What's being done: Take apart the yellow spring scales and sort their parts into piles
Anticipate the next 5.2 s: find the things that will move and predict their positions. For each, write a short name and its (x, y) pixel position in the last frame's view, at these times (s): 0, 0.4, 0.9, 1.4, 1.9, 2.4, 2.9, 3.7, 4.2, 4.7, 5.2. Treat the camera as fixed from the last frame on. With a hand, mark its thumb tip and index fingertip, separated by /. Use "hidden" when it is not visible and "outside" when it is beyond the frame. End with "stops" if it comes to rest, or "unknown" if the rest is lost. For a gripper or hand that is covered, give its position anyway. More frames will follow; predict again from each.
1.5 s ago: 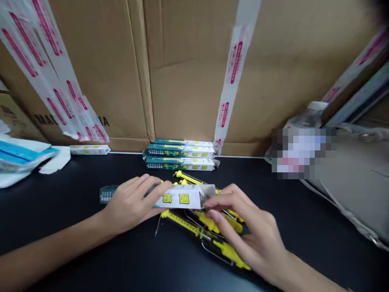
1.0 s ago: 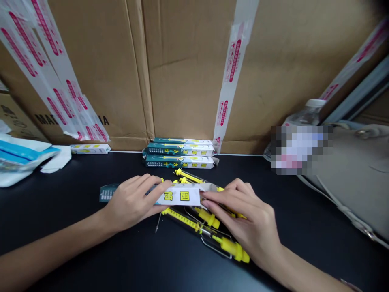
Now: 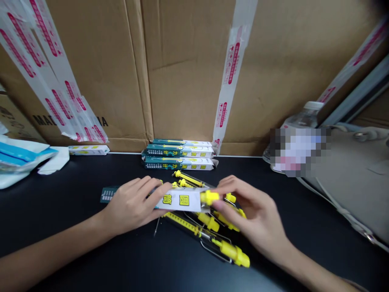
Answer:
teal and white carton: (154, 198) (151, 187) (168, 137) (182, 139) (183, 139) (182, 140) (178, 141) (179, 150) (177, 151) (177, 153) (176, 158)
yellow spring scale: (208, 197) (201, 182) (236, 153) (222, 171) (212, 172) (211, 173) (210, 173) (209, 177) (211, 172) (210, 172) (210, 175)
left hand: (169, 203)/(169, 186) (167, 191)/(169, 178) (174, 144)/(179, 131) (195, 144)/(193, 134) (189, 153)/(199, 145) (182, 151)/(190, 136) (179, 145)/(185, 137) (188, 169)/(191, 146) (180, 167)/(188, 147) (181, 165)/(187, 144) (199, 180)/(204, 160)
right hand: (214, 201)/(214, 199) (228, 175)/(220, 171) (257, 156)/(255, 155) (243, 166)/(239, 167) (233, 172)/(232, 173) (232, 173)/(231, 172) (232, 174)/(231, 173) (230, 176)/(229, 175) (235, 173)/(233, 171) (234, 174)/(230, 171) (230, 175)/(228, 174)

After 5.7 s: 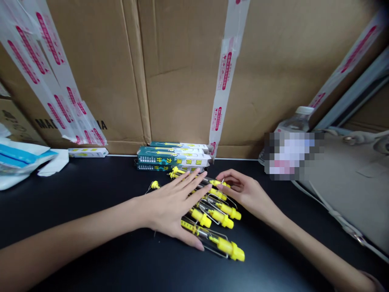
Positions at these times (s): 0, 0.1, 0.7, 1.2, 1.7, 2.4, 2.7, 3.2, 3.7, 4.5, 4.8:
teal and white carton: (173, 161) (173, 161) (173, 161) (173, 161) (173, 161) (173, 161) (173, 161) (169, 162) (172, 153) stops
yellow spring scale: (204, 178) (203, 179) (190, 177) (188, 178) (171, 173) (152, 171) stops
yellow spring scale: (199, 232) (196, 230) (184, 218) (180, 217) (161, 215) (140, 217) (137, 215) (132, 214) (131, 216) (155, 227) (149, 221)
yellow spring scale: (181, 204) (179, 202) (170, 200) (165, 198) (148, 194) (127, 195) (124, 193) (120, 196) (120, 196) stops
yellow spring scale: (201, 206) (200, 204) (195, 203) (188, 202) (171, 201) (149, 197) (146, 194) (149, 195) (149, 195) (146, 198) (146, 198)
yellow spring scale: (208, 200) (207, 198) (199, 196) (193, 195) (176, 192) (157, 188) stops
yellow spring scale: (199, 187) (196, 186) (191, 186) (186, 186) (167, 180) (148, 177) (146, 177) stops
left hand: (201, 253)/(213, 186) (199, 249)/(210, 183) (184, 240)/(201, 183) (182, 180)/(192, 166) (181, 250)/(186, 187) (162, 237)/(167, 185) (155, 230)/(161, 189) (145, 223)/(150, 213) (146, 223)/(153, 213) (173, 232)/(179, 223) (168, 222)/(173, 203)
right hand: (216, 185)/(217, 181) (215, 186)/(211, 178) (206, 242)/(202, 177) (199, 230)/(197, 180) (177, 234)/(185, 176) (152, 207)/(161, 174) (148, 210)/(162, 175) (184, 171)/(177, 163) (187, 162)/(181, 156) (183, 166)/(179, 154) (184, 164)/(179, 155)

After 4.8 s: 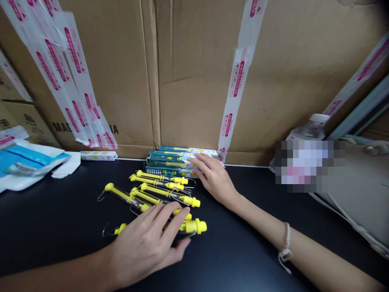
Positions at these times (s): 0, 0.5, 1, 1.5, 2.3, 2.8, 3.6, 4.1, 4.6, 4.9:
teal and white carton: (183, 158) (182, 158) (184, 147) stops
yellow spring scale: (162, 178) (162, 178) (162, 178) (162, 178) (162, 178) (162, 178) (162, 178) (154, 175) stops
yellow spring scale: (162, 229) (160, 228) (160, 228) (160, 228) (161, 228) (155, 228) (158, 226) (156, 223) (160, 219) (172, 219)
yellow spring scale: (131, 200) (130, 198) (130, 199) (130, 199) (130, 199) (130, 199) (130, 200) (122, 204) (117, 206) (117, 206)
yellow spring scale: (160, 204) (161, 202) (160, 203) (160, 203) (160, 203) (160, 202) (161, 200) (151, 198) stops
yellow spring scale: (170, 195) (170, 195) (170, 195) (170, 195) (170, 195) (170, 195) (166, 190) (151, 188) stops
yellow spring scale: (157, 182) (157, 182) (157, 182) (157, 182) (157, 182) (157, 182) (157, 182) (148, 180) stops
left hand: (184, 231)/(188, 210) (182, 230)/(188, 209) (182, 231)/(188, 210) (182, 231)/(190, 209) (181, 232)/(191, 216) (178, 229)/(185, 215) (180, 229)/(186, 214) (176, 224)/(178, 217) (183, 224)/(184, 207) (187, 218)/(194, 207)
right hand: (195, 170)/(190, 160) (197, 169)/(191, 161) (192, 148)/(186, 144) (196, 166)/(193, 159) (200, 176)/(215, 148) (208, 173)/(220, 155) (194, 195)/(191, 186) (177, 191)/(176, 177) (196, 207)/(186, 205) (192, 221)/(188, 223)

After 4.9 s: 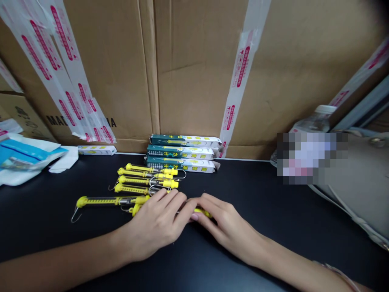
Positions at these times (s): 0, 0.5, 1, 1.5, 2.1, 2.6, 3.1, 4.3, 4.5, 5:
yellow spring scale: (152, 170) (152, 170) (152, 170) (152, 170) (152, 170) (164, 167) (153, 168) stops
yellow spring scale: (173, 212) (197, 191) (216, 175) (216, 175) (216, 175) (221, 171) (220, 172) (216, 173) (210, 178) (184, 199)
yellow spring scale: (117, 200) (117, 200) (118, 199) (116, 198) (146, 167) (155, 168) (147, 166) (141, 166) stops
yellow spring scale: (148, 191) (148, 191) (148, 191) (151, 192) (152, 193) (152, 192) (139, 190) (133, 190) stops
yellow spring scale: (148, 182) (148, 182) (148, 182) (151, 181) (152, 182) (155, 183) (143, 182) (135, 182) stops
yellow spring scale: (146, 174) (146, 174) (146, 174) (146, 174) (148, 174) (149, 174) (142, 174) (137, 174) stops
left hand: (188, 211)/(195, 201) (182, 209)/(191, 198) (140, 212)/(145, 182) (132, 214)/(148, 192) (165, 178)/(171, 168) (178, 183)/(182, 161) (168, 198)/(178, 177) (165, 192)/(173, 170) (175, 188)/(181, 163) (188, 202)/(185, 191)
right hand: (193, 213)/(189, 216) (224, 189)/(232, 211) (234, 176)/(228, 197) (233, 176)/(227, 197) (233, 176)/(227, 197) (239, 173)/(230, 191) (238, 173)/(230, 191) (234, 175)/(230, 193) (231, 179)/(231, 197) (205, 197)/(201, 200)

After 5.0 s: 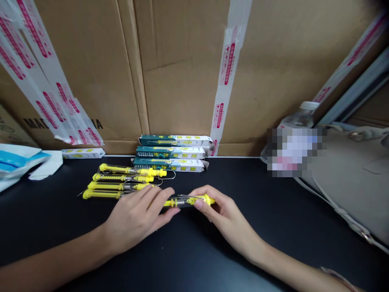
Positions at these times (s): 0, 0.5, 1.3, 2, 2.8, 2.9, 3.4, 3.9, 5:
small yellow cap: (211, 200) (208, 192) (205, 198) stops
left hand: (175, 205)/(172, 194) (172, 208)/(167, 192) (163, 202)/(169, 198) (162, 204)/(165, 206) stops
right hand: (192, 199)/(189, 202) (198, 198)/(198, 190) (202, 197)/(208, 202) (204, 189)/(203, 205) (202, 193)/(202, 204) (201, 195)/(203, 211) (202, 196)/(200, 193) (201, 205)/(202, 193) (200, 203)/(199, 198)

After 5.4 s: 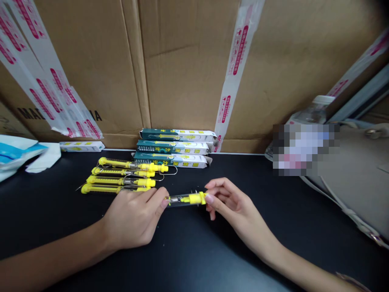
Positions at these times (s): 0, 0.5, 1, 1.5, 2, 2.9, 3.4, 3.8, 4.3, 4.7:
yellow spring scale: (167, 201) (168, 202) (167, 200) (165, 200) (166, 200) (166, 200) (168, 204) (170, 204) (167, 208) (164, 209)
small yellow cap: (207, 197) (208, 198) (208, 196) (211, 191) (219, 177) (214, 180) stops
left hand: (163, 201)/(164, 203) (163, 201)/(164, 204) (163, 199)/(164, 202) (163, 198)/(164, 202) (163, 198)/(163, 203) (164, 200)/(164, 203) (165, 203)/(167, 204) (174, 209)/(168, 202) (181, 210)/(177, 198) (191, 206)/(192, 195)
right hand: (206, 194)/(206, 192) (207, 196)/(206, 199) (205, 197)/(201, 195) (210, 194)/(210, 188) (220, 180)/(215, 169) (221, 179)/(214, 169) (199, 217)/(192, 192) (202, 211)/(213, 197) (205, 214)/(202, 212) (205, 206)/(203, 211)

